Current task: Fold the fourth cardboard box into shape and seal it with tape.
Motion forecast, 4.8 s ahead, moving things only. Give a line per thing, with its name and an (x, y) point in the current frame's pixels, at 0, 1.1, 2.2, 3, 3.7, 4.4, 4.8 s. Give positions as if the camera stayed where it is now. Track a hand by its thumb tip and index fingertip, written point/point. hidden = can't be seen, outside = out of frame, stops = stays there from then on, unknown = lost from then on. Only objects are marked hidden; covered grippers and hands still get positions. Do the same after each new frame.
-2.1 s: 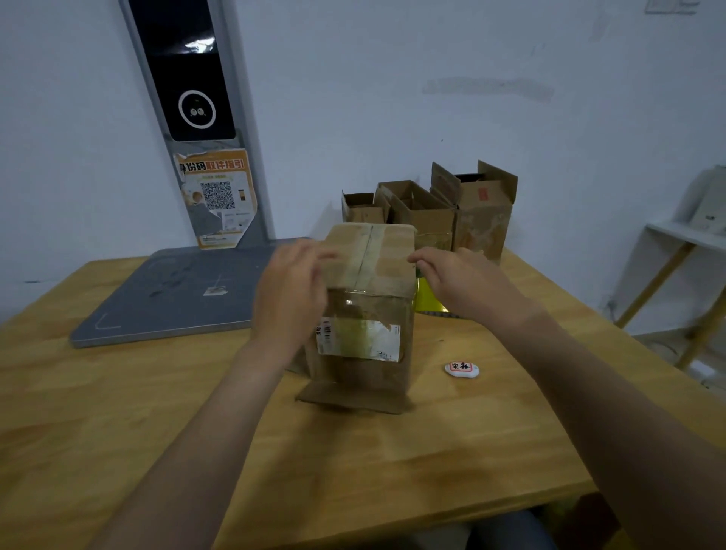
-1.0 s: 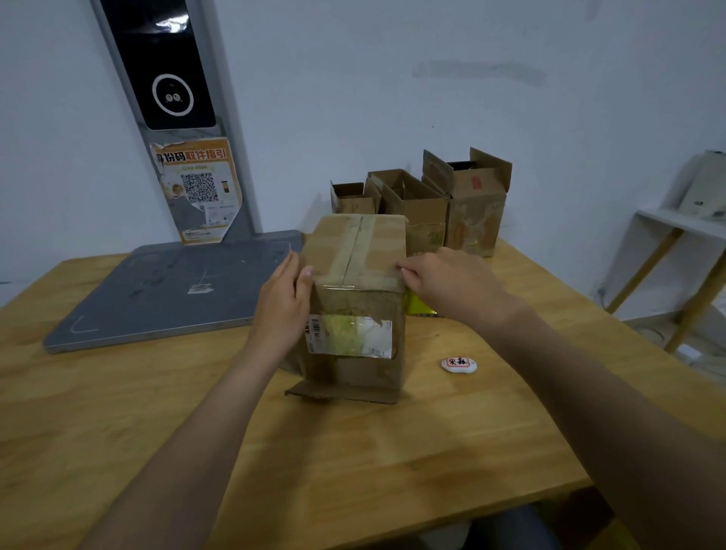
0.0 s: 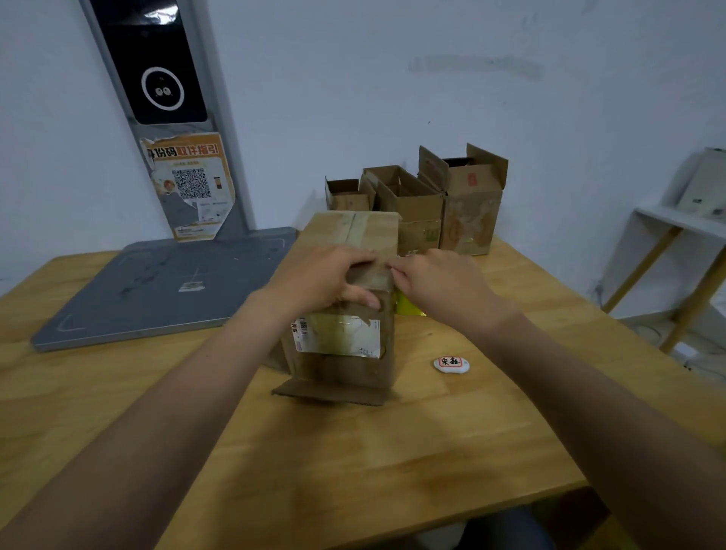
cardboard box with white and yellow label: (343, 308) (330, 312) (313, 309) (333, 255) (320, 294) (313, 282) (312, 281)
yellow tape roll: (411, 305) (411, 305) (374, 326) (360, 332) (310, 318) (267, 308) (250, 312)
left hand: (385, 306)/(379, 253) (301, 279)/(292, 245) (312, 272)/(334, 259) (236, 296)/(248, 277) (326, 206)/(298, 203) (317, 261)/(299, 256) (301, 267)/(301, 282)
right hand: (393, 262)/(393, 268) (362, 268)/(352, 260) (344, 298)/(334, 254) (339, 273)/(330, 212) (341, 256)/(355, 233) (322, 227)/(351, 229) (313, 241)/(347, 224)

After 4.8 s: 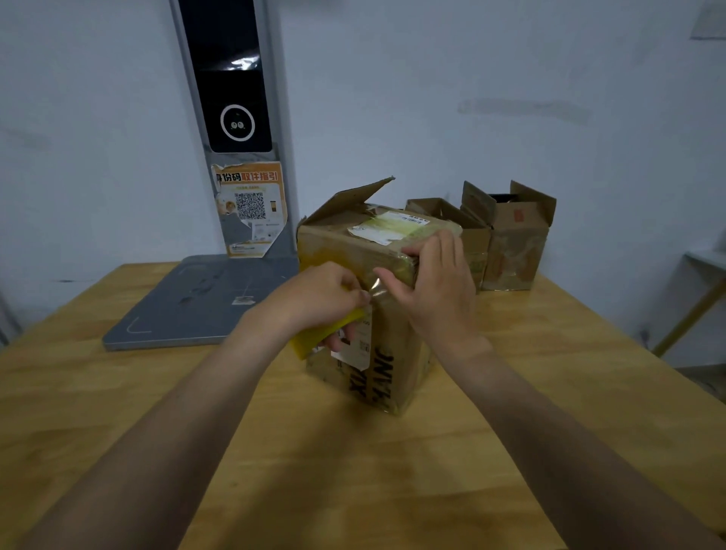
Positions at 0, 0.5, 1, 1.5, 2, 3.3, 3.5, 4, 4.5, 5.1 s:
cardboard box with white and yellow label: (372, 304) (377, 303) (377, 303) (377, 303) (377, 303) (375, 306) (373, 305) (375, 305) (388, 310) (390, 259)
yellow tape roll: (331, 329) (342, 332) (345, 336) (341, 335) (337, 339) (332, 328) (326, 314) (323, 317) (297, 286) (293, 253)
small white oval cutter: (501, 403) (501, 403) (483, 399) (462, 290) (381, 292) (433, 437) stops
left hand: (368, 290)/(366, 305) (372, 279)/(375, 303) (374, 284)/(375, 307) (362, 285)/(375, 309) (361, 285)/(368, 314) (338, 274)/(355, 291) (329, 262)/(346, 278) (321, 266)/(336, 278) (339, 224)/(285, 236) (341, 239)/(308, 207)
right hand: (382, 267)/(413, 254) (466, 292)/(456, 289) (481, 398)/(476, 402) (458, 286)/(443, 278) (365, 283)/(377, 280) (435, 244)/(424, 224) (401, 238)/(392, 232) (372, 282)/(391, 243) (416, 219)/(434, 225) (430, 234)/(454, 221)

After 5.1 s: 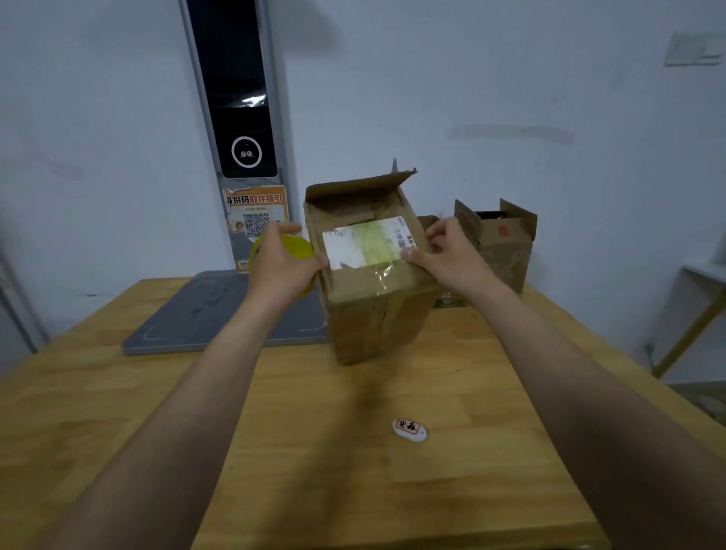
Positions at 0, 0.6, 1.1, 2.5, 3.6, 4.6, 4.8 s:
cardboard box with white and yellow label: (372, 270) (378, 336) (354, 311) (329, 321) (316, 254) stops
yellow tape roll: (284, 264) (288, 306) (283, 289) (232, 316) (255, 245) (345, 342) (363, 350)
left hand: (325, 252)/(297, 226) (348, 272)/(310, 273) (276, 243)/(276, 253) (294, 312)/(272, 299) (298, 248)/(280, 235) (346, 309)/(332, 279) (355, 311)/(365, 305)
right hand: (402, 248)/(425, 236) (407, 256)/(417, 273) (409, 255)/(400, 264) (345, 316)/(378, 270) (327, 248)/(344, 216) (358, 301)/(356, 302) (373, 309)/(370, 307)

